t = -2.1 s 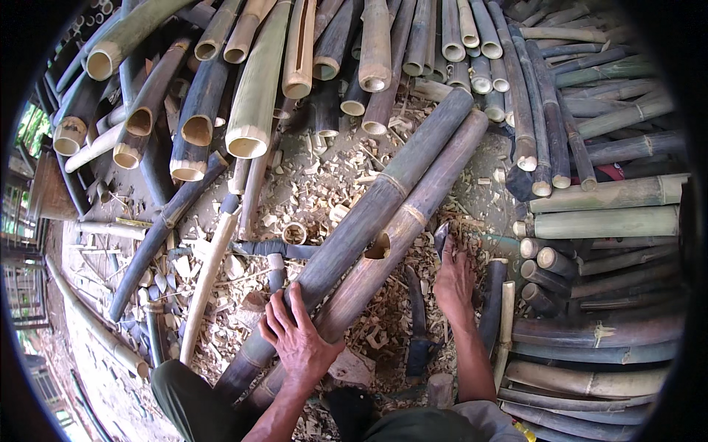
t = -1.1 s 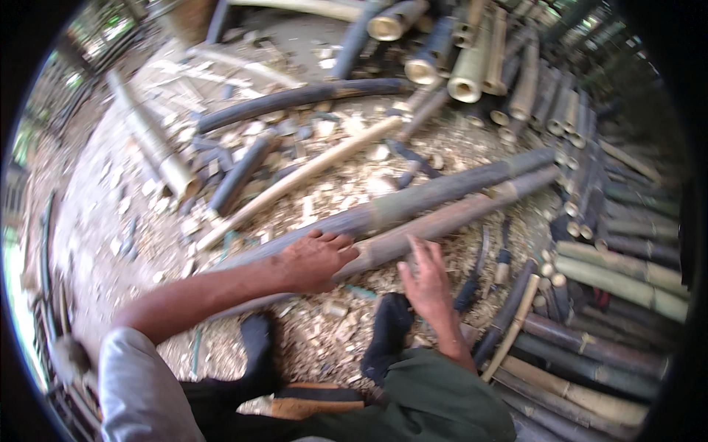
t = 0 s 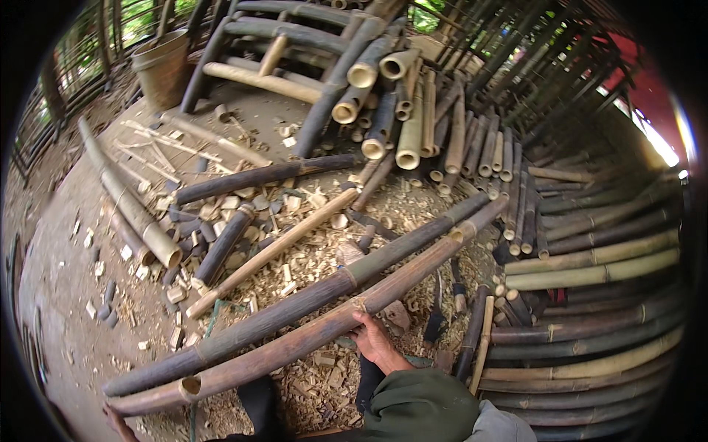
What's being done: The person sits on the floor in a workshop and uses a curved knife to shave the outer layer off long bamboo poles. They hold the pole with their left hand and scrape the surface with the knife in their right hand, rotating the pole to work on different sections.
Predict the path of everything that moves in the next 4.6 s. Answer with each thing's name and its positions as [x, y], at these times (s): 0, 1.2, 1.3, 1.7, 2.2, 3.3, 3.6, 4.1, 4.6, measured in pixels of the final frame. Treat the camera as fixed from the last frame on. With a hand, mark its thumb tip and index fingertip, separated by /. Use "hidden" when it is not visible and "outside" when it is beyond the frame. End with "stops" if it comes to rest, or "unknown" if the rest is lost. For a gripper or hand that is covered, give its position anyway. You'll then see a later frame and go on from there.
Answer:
dark gray bamboo pole: [304, 301] [304, 301] [304, 301] [304, 301] [304, 301] [254, 333] [258, 333] [268, 322] [284, 310]
brown bamboo pole with holes: [332, 324] [493, 258] [490, 255] [530, 237] [529, 222] hidden hidden [531, 217] [531, 217]
left hand: [99, 393]/[101, 400] [397, 362]/[406, 346] [393, 369]/[406, 350] [358, 357]/[357, 345] [348, 365]/[347, 356] [285, 341]/[268, 316] [300, 330]/[282, 302] [293, 333]/[270, 301] [286, 333]/[273, 303]
right hand: [357, 314]/[351, 309] [418, 335]/[396, 319] [441, 326]/[422, 314] [527, 303]/[514, 302] [533, 286]/[515, 276] [396, 313]/[408, 308] [397, 312]/[409, 305] [391, 318]/[404, 311] [388, 318]/[400, 314]

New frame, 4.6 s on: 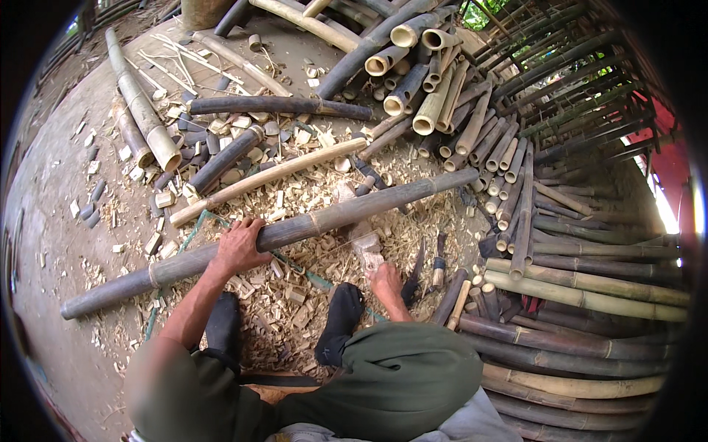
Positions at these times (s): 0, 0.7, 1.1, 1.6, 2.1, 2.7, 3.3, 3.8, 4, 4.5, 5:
dark gray bamboo pole: [269, 236] [262, 254] [282, 264] [272, 278] [286, 271] [300, 268] [322, 252] [320, 254] [320, 254] [323, 252] [325, 249]
long curved knife with dark handle: [416, 272] [416, 272] [416, 272] [416, 272] [416, 272] [415, 272] [406, 236] [422, 225] [412, 221] [417, 223] [423, 223]
left hand: [266, 258]/[260, 225] [198, 299]/[189, 270] [196, 309]/[189, 288] [196, 310]/[184, 286] [200, 303]/[190, 282] [240, 296]/[230, 263] [293, 280]/[283, 251] [299, 282]/[287, 256] [297, 279]/[287, 257] [298, 278]/[289, 252] [296, 275]/[292, 252]
right hand: [367, 271]/[380, 270] [362, 272]/[375, 269] [361, 268]/[373, 266] [352, 263]/[363, 257] [357, 265]/[368, 257] [391, 283]/[412, 279] [390, 256]/[398, 258] [408, 235]/[411, 244] [403, 231]/[406, 240] stops

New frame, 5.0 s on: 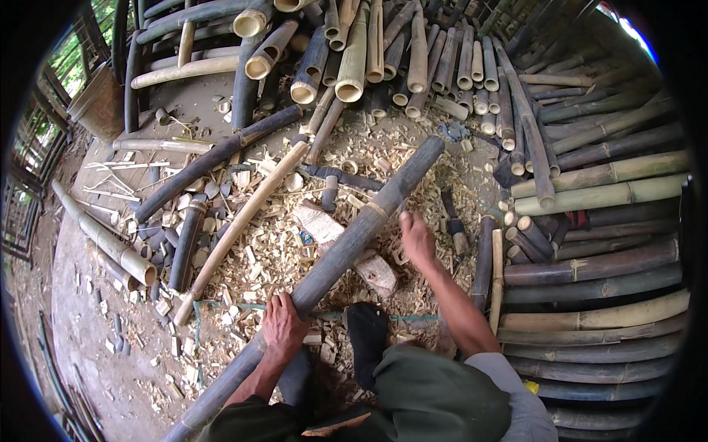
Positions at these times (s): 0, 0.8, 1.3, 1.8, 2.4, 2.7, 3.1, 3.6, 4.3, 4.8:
dark gray bamboo pole: [301, 298] [304, 297] [304, 298] [284, 319] [285, 318] [285, 317] [284, 318] [286, 320] [282, 319] [288, 310]
long curved knife with dark handle: [403, 208] [382, 215] [383, 218] [373, 240] [382, 233] [375, 238] [328, 280] [373, 234] [351, 254] [414, 215]
left hand: [306, 317]/[290, 300] [305, 323]/[289, 298] [307, 326]/[283, 308] [266, 354]/[249, 337] [255, 361]/[243, 349] [255, 363]/[242, 351] [253, 364]/[240, 353] [257, 363]/[243, 351] [253, 368]/[241, 351] [254, 361]/[240, 346]
right hand: [399, 214]/[404, 221] [388, 232]/[399, 235] [395, 235]/[412, 220] [397, 254]/[390, 248] [390, 247]/[384, 244] [390, 250]/[383, 250] [363, 293]/[356, 290] [384, 251]/[376, 249] [379, 264]/[372, 264] [412, 253]/[420, 241]

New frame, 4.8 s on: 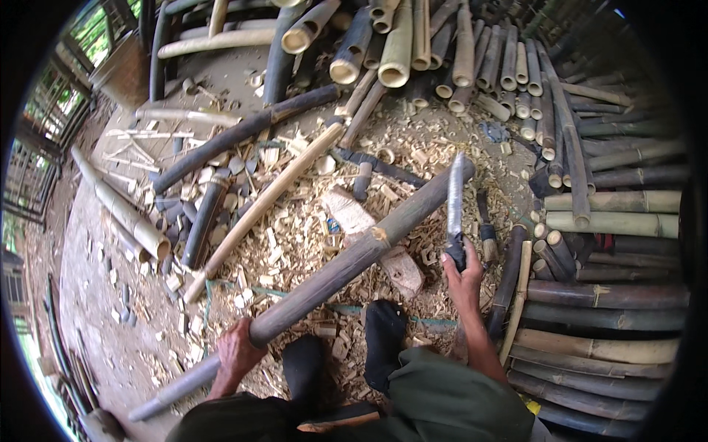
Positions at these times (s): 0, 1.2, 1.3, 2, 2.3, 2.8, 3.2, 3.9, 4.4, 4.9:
dark gray bamboo pole: [306, 296] [325, 280] [325, 280] [328, 277] [324, 277] [326, 277] [325, 276] [326, 282] [338, 271] [336, 278]
long curved knife with dark handle: [455, 215] [453, 208] [452, 209] [447, 224] [454, 203] [453, 208] [420, 217] [444, 230] [435, 238] [401, 253]
left hand: [263, 345]/[251, 328] [308, 313]/[296, 288] [309, 312]/[296, 285] [350, 278]/[338, 248] [352, 279]/[344, 244] [354, 283]/[337, 251] [350, 282]/[335, 256] [267, 341]/[246, 314] [333, 294]/[320, 274] [279, 334]/[267, 311]
right hand: [443, 254]/[453, 242] [441, 236]/[451, 223] [439, 236]/[449, 223] [444, 232]/[452, 225] [441, 236]/[451, 225] [437, 239]/[447, 230] [435, 241]/[443, 227] [440, 248]/[436, 254] [441, 250]/[423, 257] [413, 272]/[407, 268]

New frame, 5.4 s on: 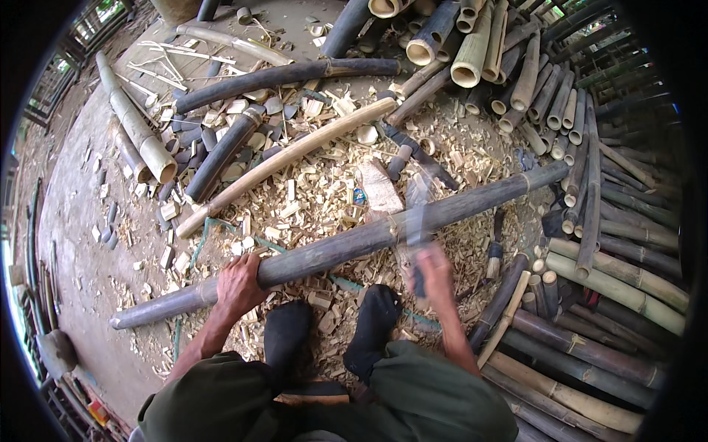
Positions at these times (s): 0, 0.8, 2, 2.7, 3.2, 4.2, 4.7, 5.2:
dark gray bamboo pole: [341, 248] [338, 246] [337, 247] [338, 248] [337, 247] [375, 237] [364, 242] [359, 246]
long curved knife with dark handle: [416, 234] [435, 236] [394, 243] [401, 235] [361, 253] [405, 237] [414, 225] [410, 227]
left hand: [270, 287]/[256, 265] [265, 285]/[252, 266] [256, 291]/[250, 268] [259, 288]/[251, 267] [255, 285]/[246, 268] [332, 281]/[320, 255] [331, 283]/[322, 255] [330, 278]/[321, 249]
right hand: [419, 252]/[413, 250] [421, 250]/[413, 246] [407, 258]/[400, 258] [413, 255]/[407, 253] [389, 266]/[381, 265] [423, 243]/[427, 252] [429, 234]/[432, 242] [425, 236]/[432, 238]

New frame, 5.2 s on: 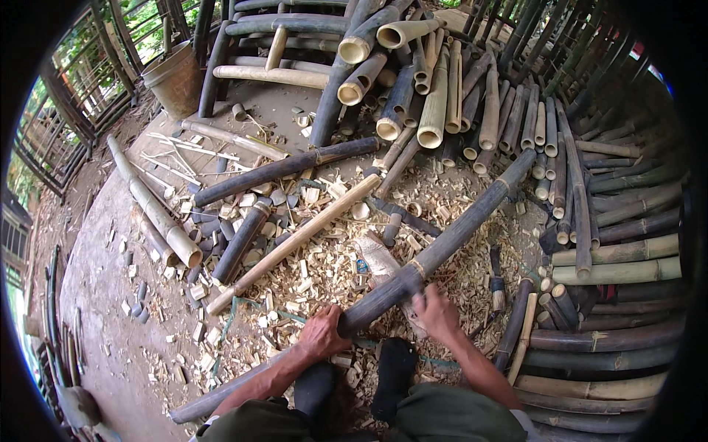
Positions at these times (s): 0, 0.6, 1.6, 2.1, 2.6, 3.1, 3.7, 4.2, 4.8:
dark gray bamboo pole: [371, 307] [378, 305] [392, 295] [382, 297] [391, 296] [388, 297] [392, 288] [403, 272] [400, 267]
long curved knife with dark handle: [413, 283] [441, 261] [451, 261] [452, 258] [458, 259] [448, 258] [392, 313] [431, 282] [463, 277]
left hand: [349, 339]/[338, 315] [348, 336]/[338, 320] [355, 338]/[340, 316] [352, 333]/[343, 312] [349, 333]/[340, 308] [353, 335]/[341, 317] [276, 379]/[261, 355] [270, 366]/[262, 348] [331, 339]/[320, 307]
right hand: [427, 288]/[435, 288] [427, 280]/[435, 284] [432, 280]/[436, 285] [438, 277]/[446, 281] [434, 277]/[437, 283] [433, 281]/[441, 282] [376, 331]/[378, 323] [413, 302]/[410, 297] [451, 292]/[452, 290]

